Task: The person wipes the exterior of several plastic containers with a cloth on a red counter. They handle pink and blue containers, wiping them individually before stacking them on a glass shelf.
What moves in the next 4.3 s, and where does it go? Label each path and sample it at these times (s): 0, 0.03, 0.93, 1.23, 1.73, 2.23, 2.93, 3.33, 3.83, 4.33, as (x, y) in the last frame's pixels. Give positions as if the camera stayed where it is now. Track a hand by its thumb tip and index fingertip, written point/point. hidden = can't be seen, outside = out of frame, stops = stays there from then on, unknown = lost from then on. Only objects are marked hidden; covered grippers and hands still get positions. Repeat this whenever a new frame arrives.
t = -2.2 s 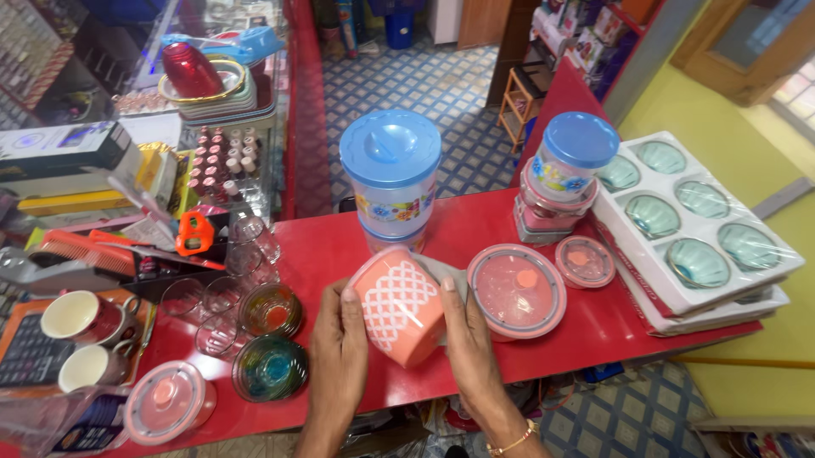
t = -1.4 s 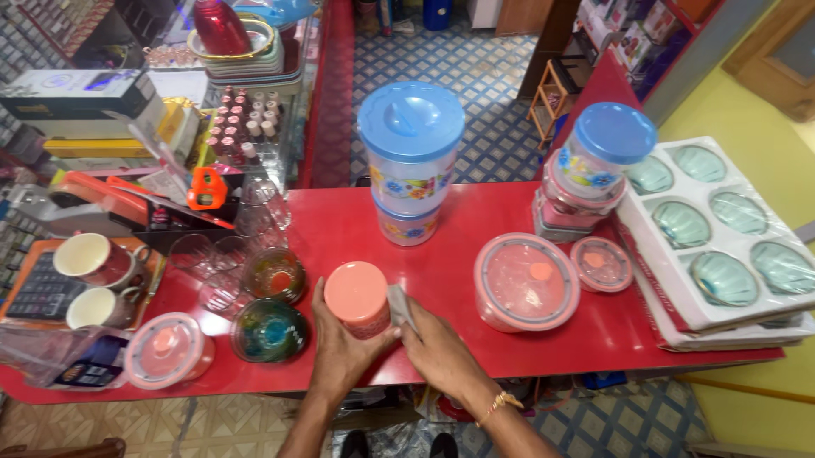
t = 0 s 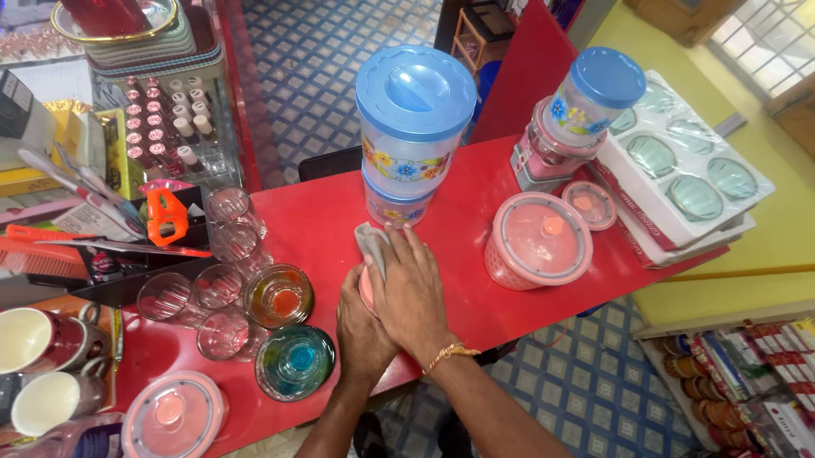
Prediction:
medium pink patterned container: (369, 290) (370, 289) (399, 269) (379, 282) (386, 284) (390, 279) (409, 315) (406, 307) (406, 293) (418, 296)
grey cloth: (372, 247) (370, 248) (366, 259) (388, 233) (385, 233) (417, 244) (421, 262) (423, 257) (406, 256) (395, 241)
left hand: (404, 308)/(355, 271) (405, 308)/(355, 270) (390, 300)/(363, 271) (413, 312)/(353, 267) (419, 309)/(355, 267) (418, 308)/(356, 263) (415, 260)/(406, 267) (399, 250)/(388, 248) (408, 287)/(367, 282) (418, 253)/(402, 245)
right hand: (371, 277)/(377, 242) (374, 278)/(379, 241) (368, 304)/(356, 265) (387, 254)/(378, 223) (401, 236)/(387, 249) (427, 258)/(404, 266) (428, 269)/(407, 269) (431, 275)/(412, 260) (424, 262)/(405, 274) (407, 246)/(384, 251)

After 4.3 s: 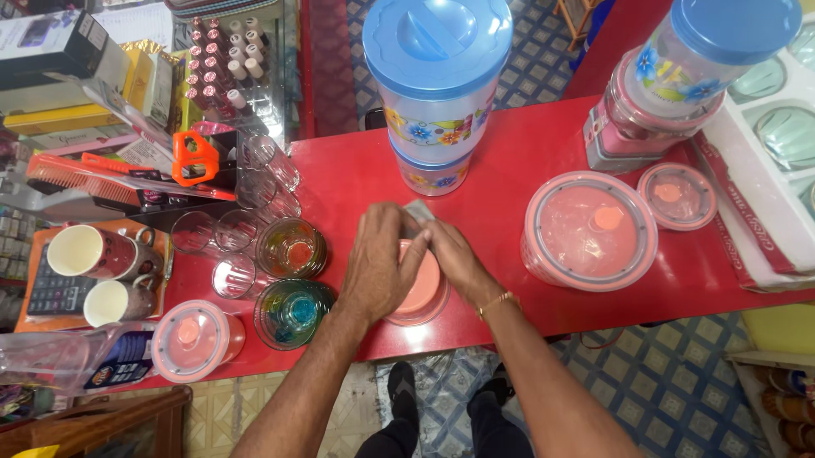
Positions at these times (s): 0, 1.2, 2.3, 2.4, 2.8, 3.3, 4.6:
medium pink patterned container: (416, 282) (418, 275) (441, 277) (413, 266) (419, 283) (372, 260) (556, 199)
large pink patterned container: (588, 234) (588, 234) (588, 234) (588, 234) (588, 234) (588, 234) (603, 243)
grey cloth: (419, 212) (467, 282) (442, 210) (452, 223) (406, 191) (454, 260) (515, 311)
left hand: (425, 234)/(410, 222) (420, 311)/(440, 223) (445, 320)/(405, 221) (443, 298)/(391, 224) (379, 275)/(415, 254) (292, 251)/(363, 237) (543, 195)/(540, 193)
right hand: (429, 220)/(408, 221) (480, 297)/(475, 274) (454, 220)/(445, 227) (456, 237)/(456, 215) (435, 198)/(410, 205) (442, 256)/(457, 226) (609, 305)/(664, 221)

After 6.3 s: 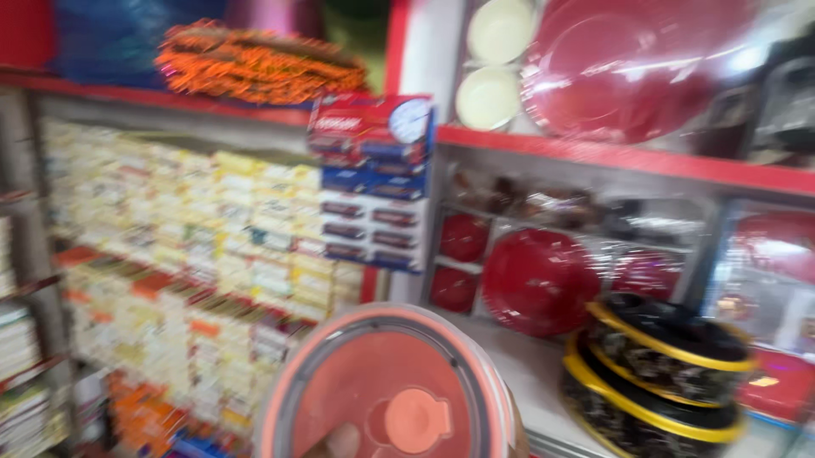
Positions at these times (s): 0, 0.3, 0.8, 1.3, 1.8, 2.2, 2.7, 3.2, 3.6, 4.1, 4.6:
medium pink patterned container: (388, 401) (590, 412) (568, 283) (487, 259) (484, 268) (539, 261) (603, 256) (600, 258) (607, 253) (580, 249) (580, 249)
large pink patterned container: hidden hidden (549, 372) (475, 329) (480, 336) (528, 327) (578, 323) (580, 328) (589, 322) (570, 313) (570, 313)
left hand: (425, 436)/(427, 404) (569, 426)/(564, 378) (559, 243)/(577, 274) (470, 213)/(490, 239) (502, 333)/(455, 272) (537, 306)/(507, 260) (574, 291)/(558, 249) (578, 296)/(555, 259) (574, 291)/(547, 263) (640, 353)/(640, 338) (677, 361)/(702, 351)
right hand: outside/(484, 354) (542, 434)/(669, 358) (535, 360)/(605, 302) (470, 319)/(524, 276) (514, 311)/(540, 287) (565, 313)/(598, 282) (624, 308)/(661, 279) (627, 314)/(657, 284) (632, 313)/(680, 284) (786, 374)/outside (802, 401)/outside

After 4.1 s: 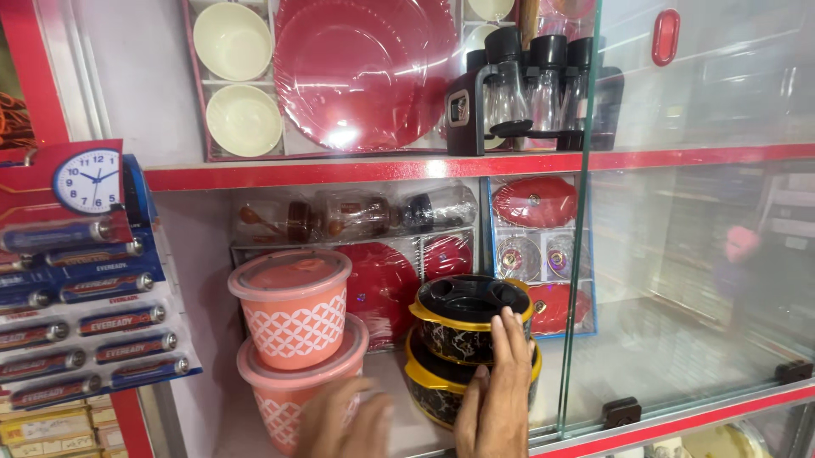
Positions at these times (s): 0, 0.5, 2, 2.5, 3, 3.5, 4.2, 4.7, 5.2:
medium pink patterned container: (293, 308) (293, 308) (357, 262) (415, 321) hidden hidden hidden hidden hidden
large pink patterned container: (303, 388) (303, 388) (356, 345) (403, 400) hidden hidden hidden hidden hidden
left hand: (383, 403)/(378, 389) (413, 387)/(426, 366) (340, 305)/(319, 278) (378, 389)/(337, 355) outside unknown
right hand: (484, 374)/(500, 322) (496, 385)/(510, 328) (382, 324)/(413, 282) (444, 398)/(469, 389) outside unknown

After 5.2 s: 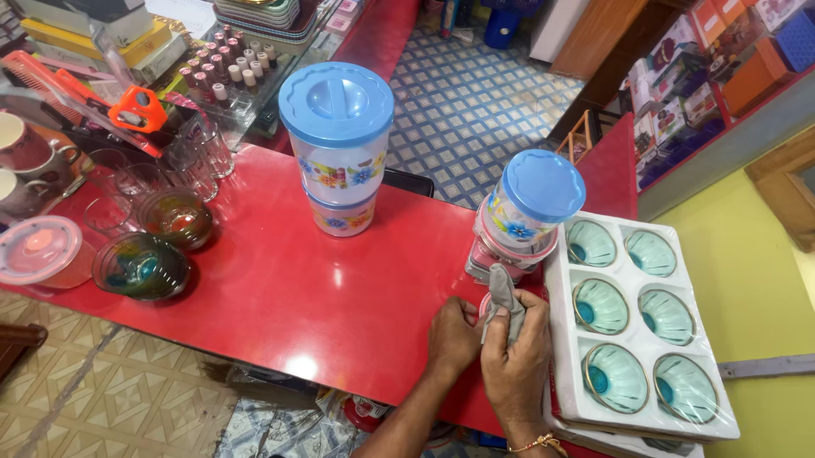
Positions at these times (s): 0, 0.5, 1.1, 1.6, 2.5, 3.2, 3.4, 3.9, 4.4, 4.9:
small pink lidded container: (492, 316) (294, 291) hidden hidden (215, 224) (217, 260) (220, 239) (174, 239) (147, 249) (163, 229)
grey cloth: (502, 300) (415, 289) (255, 271) (257, 262) (242, 264) (228, 249) (231, 274) (241, 233) (223, 252) (284, 212)
left hand: (490, 316)/(471, 316) (285, 294)/(274, 299) (219, 292)/(185, 269) (221, 278)/(198, 257) (246, 259)/(214, 252) (271, 275)/(215, 263) (255, 269)/(225, 257) (186, 256)/(214, 238) (181, 255)/(194, 236) (200, 239)/(207, 237)
right hand: (504, 312)/(514, 296) (403, 302)/(411, 286) (208, 311)/(192, 275) (208, 291)/(202, 253) (246, 276)/(223, 248) (235, 255)/(216, 228) (241, 283)/(214, 260) (234, 235)/(213, 216) (197, 231)/(199, 218) (258, 220)/(259, 216)

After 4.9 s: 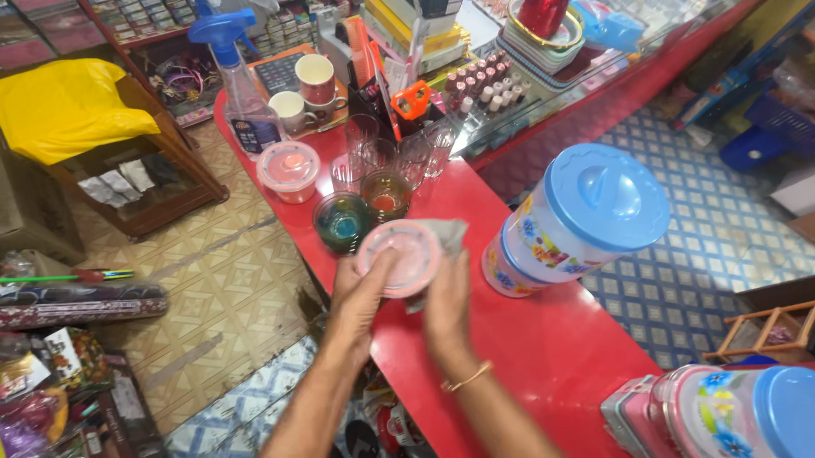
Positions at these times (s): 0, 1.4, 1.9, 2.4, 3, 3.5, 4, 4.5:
small pink lidded container: (399, 258) (406, 258) (399, 311) (393, 311) (388, 311) (391, 314) (398, 307) (392, 301)
grey cloth: (444, 242) (448, 224) (462, 272) (416, 278) (396, 279) (404, 268) (416, 261) (387, 344)
left hand: (389, 249)/(389, 244) (419, 256)/(383, 232) (401, 335)/(388, 295) (415, 331)/(373, 286) (411, 332)/(378, 290) (413, 337)/(373, 288) (417, 331)/(378, 280) (412, 332)/(383, 284)
right hand: (438, 256)/(437, 247) (456, 239)/(445, 224) (477, 291)/(478, 270) (427, 291)/(430, 272) (387, 286)/(394, 267) (419, 278)/(420, 258) (427, 287)/(424, 255) (405, 301)/(414, 284)

